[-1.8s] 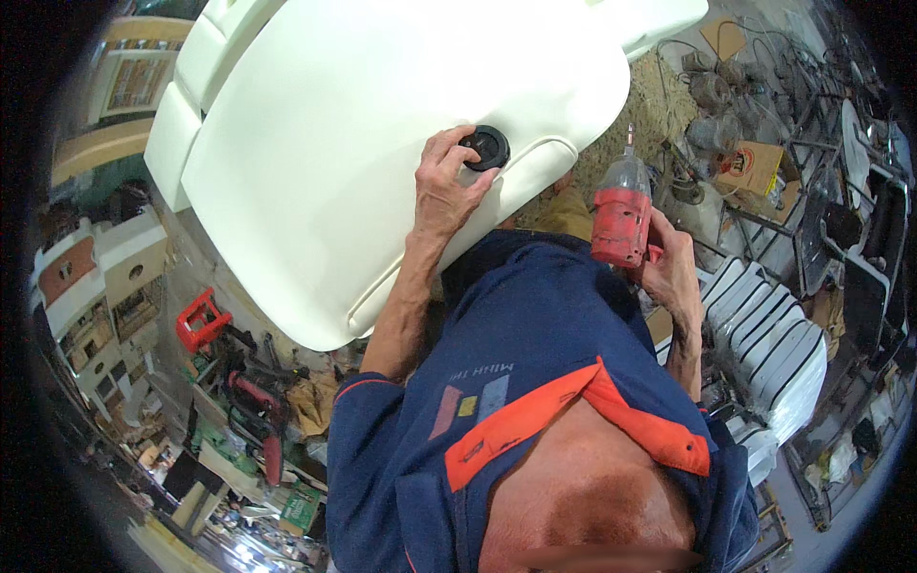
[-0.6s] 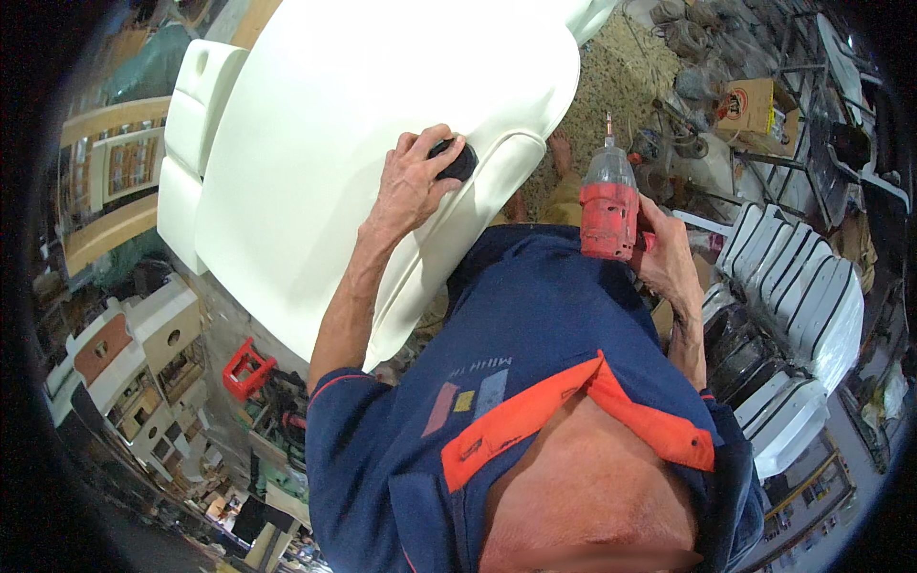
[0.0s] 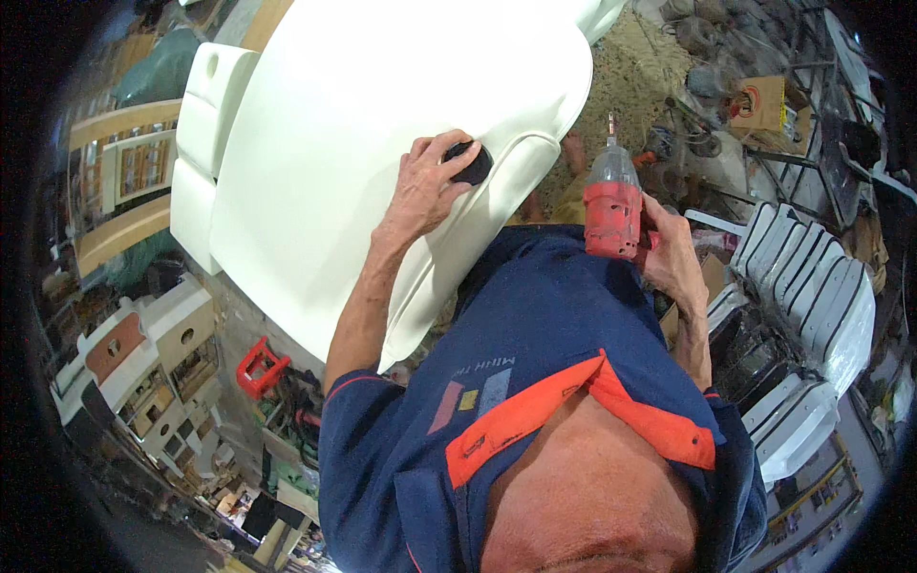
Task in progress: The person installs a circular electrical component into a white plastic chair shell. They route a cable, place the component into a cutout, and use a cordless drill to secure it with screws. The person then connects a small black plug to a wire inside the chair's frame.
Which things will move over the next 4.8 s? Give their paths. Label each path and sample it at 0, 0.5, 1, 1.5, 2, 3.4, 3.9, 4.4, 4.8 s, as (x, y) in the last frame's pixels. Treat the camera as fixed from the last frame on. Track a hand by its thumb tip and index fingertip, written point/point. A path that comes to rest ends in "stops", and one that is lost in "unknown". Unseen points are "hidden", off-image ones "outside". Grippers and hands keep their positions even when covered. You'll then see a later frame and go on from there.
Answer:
left hand: (467, 190)/(479, 147) (460, 188)/(474, 145) (468, 179)/(469, 140) (476, 181)/(467, 141) (470, 187)/(468, 145) (469, 189)/(455, 157) (473, 192)/(470, 145) stops
right hand: (615, 239)/(626, 193) (610, 240)/(625, 191) (616, 239)/(622, 189) (616, 237)/(621, 191) (622, 236)/(627, 188) (621, 231)/(625, 184) (618, 223)/(625, 178) (623, 222)/(625, 177) (616, 227)/(621, 178)

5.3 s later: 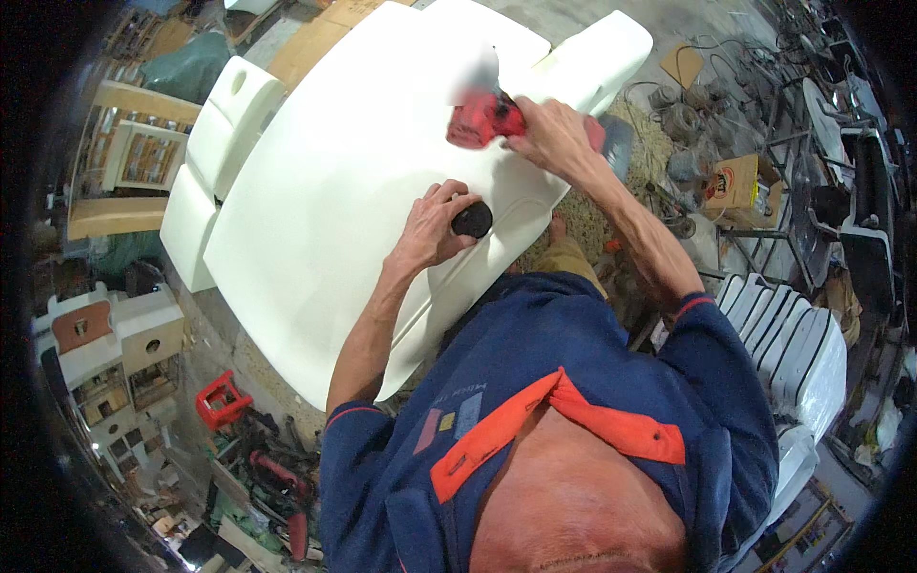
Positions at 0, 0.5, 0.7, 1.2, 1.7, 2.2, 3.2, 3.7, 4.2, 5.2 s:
red cordless drill: (494, 119) (452, 91) (469, 111) stops
left hand: (468, 242)/(475, 199) (474, 247)/(457, 202) (466, 232)/(436, 191) (473, 228)/(434, 185) (464, 226)/(439, 187) (472, 240)/(449, 195) (470, 228)/(461, 216) (469, 220)/(463, 207) (467, 214)/(461, 209) (501, 267)/(485, 246)
right hand: (510, 144)/(528, 119) (447, 112)/(461, 84) (470, 213)/(468, 175) (487, 238)/(481, 203) (487, 225)/(473, 186) (485, 232)/(477, 187) (489, 240)/(483, 198) (477, 235)/(496, 206) (475, 231)/(505, 204) (494, 222)/(481, 198)

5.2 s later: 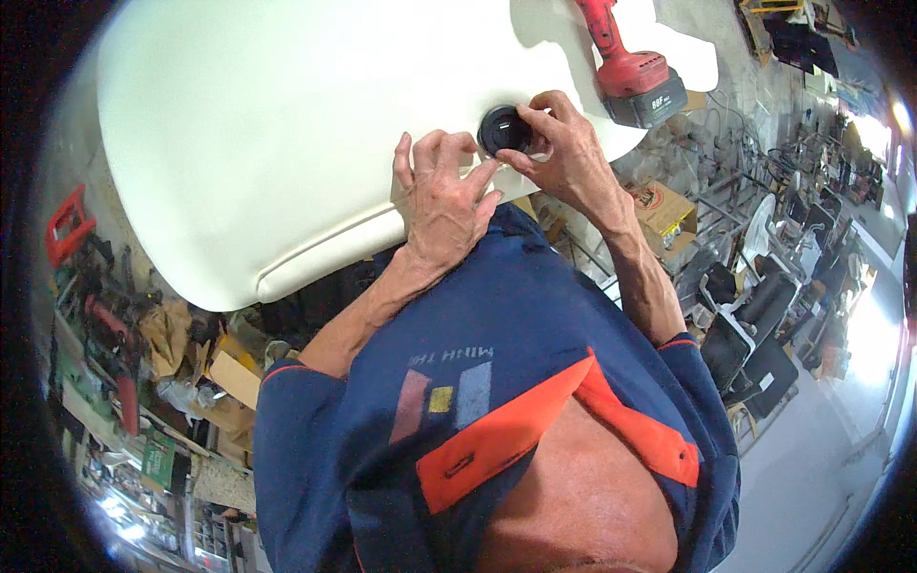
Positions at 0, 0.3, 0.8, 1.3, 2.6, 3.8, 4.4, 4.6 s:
right hand: (516, 148)/(519, 114) (531, 133)/(527, 102) (507, 160)/(508, 110) (493, 158)/(515, 116) (502, 163)/(499, 112) (521, 156)/(484, 123) (505, 161)/(508, 114) (495, 155)/(519, 121)

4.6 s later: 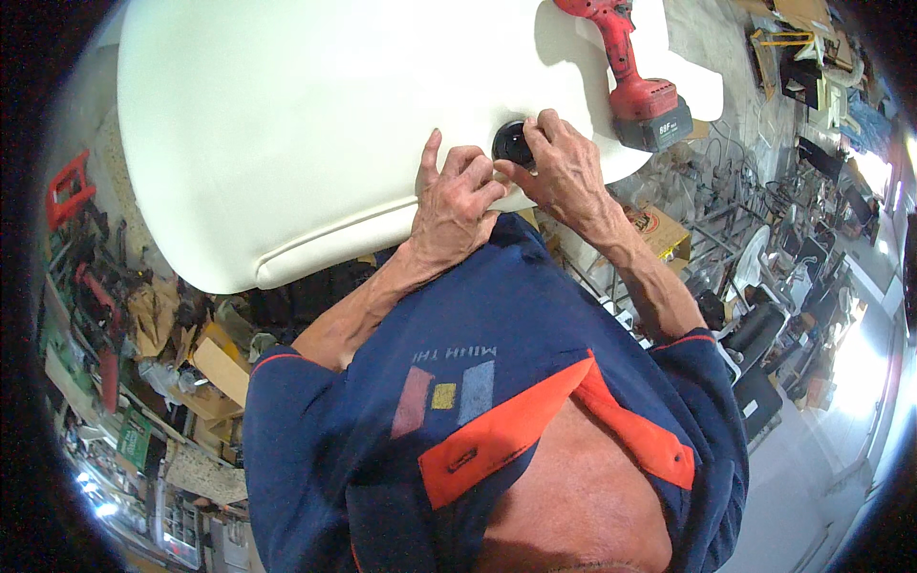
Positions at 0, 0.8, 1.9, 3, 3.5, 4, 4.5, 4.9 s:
red cordless drill: (625, 67) (625, 67) (625, 67) (616, 35) (638, 41) (744, 220) (723, 262) (741, 253)
left hand: (493, 211)/(504, 193) (482, 218)/(499, 188) (484, 208)/(467, 183) (503, 160)/(498, 118) (491, 154)/(488, 113) (500, 48)/(493, 17) outside outside
right hand: (505, 166)/(531, 134) (501, 174)/(517, 139) (484, 168)/(518, 133) (582, 51)/(603, 37) (608, 52)/(654, 28) (722, 216)/(750, 209) (715, 244)/(714, 250) (733, 237)/(731, 243)

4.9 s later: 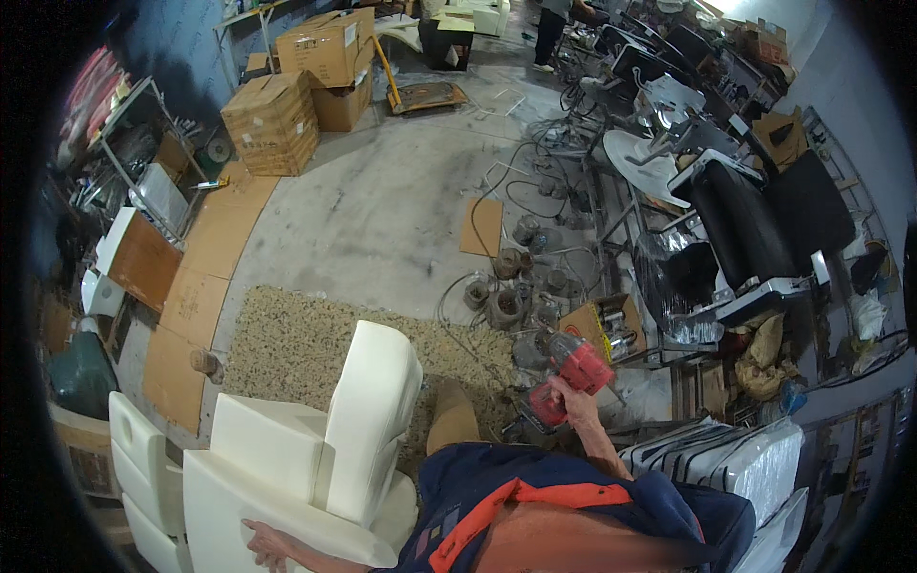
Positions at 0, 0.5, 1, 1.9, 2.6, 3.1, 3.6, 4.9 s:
red cordless drill: (576, 371) (524, 263) (434, 194) (323, 180) (221, 234) (145, 300) (170, 359) (184, 381)
left hand: (250, 519)/(246, 543) (252, 542)/(253, 565) (257, 536)/(258, 561) (288, 496)/(279, 538) (264, 517)/(295, 546) unknown
right hand: (551, 377)/(559, 382) (498, 274)/(495, 265) (417, 210)/(406, 207) (320, 194)/(311, 195) (213, 246)/(209, 243) (144, 313)/(142, 315) (168, 373)/(171, 375) (217, 379)/(219, 380)

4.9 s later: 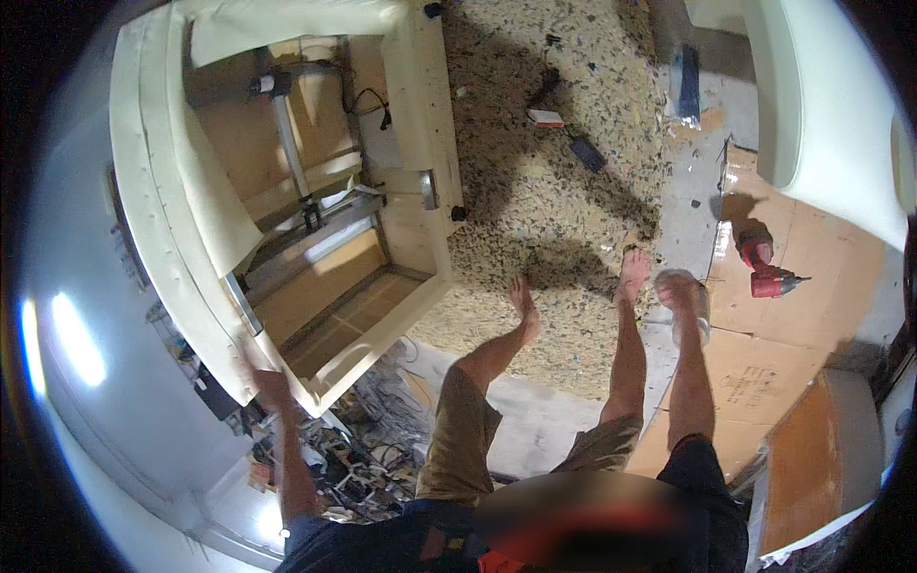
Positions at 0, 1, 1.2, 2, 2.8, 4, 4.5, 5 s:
bundled black cable with plug: (545, 89) (545, 89) (545, 89) (511, 116) (485, 124) (484, 121) (495, 101) (516, 114)
flat black rectangular device: (586, 153) (596, 133) (650, 89) hidden hidden hidden hidden hidden
left hand: (288, 355)/(260, 343) (363, 306)/(366, 303) (338, 295)/(340, 290) (456, 137)/(471, 125) (432, 164)/(434, 157) (431, 153)/(424, 139) (443, 129)/(435, 122) (468, 142)/(455, 129)
right hand: (667, 282)/(669, 277) (614, 152)/(613, 117) (594, 99)/(598, 64) (480, 147)/(467, 130) (446, 158)/(440, 152) (437, 130)/(428, 127) (445, 119)/(441, 116) (470, 132)/(473, 133)

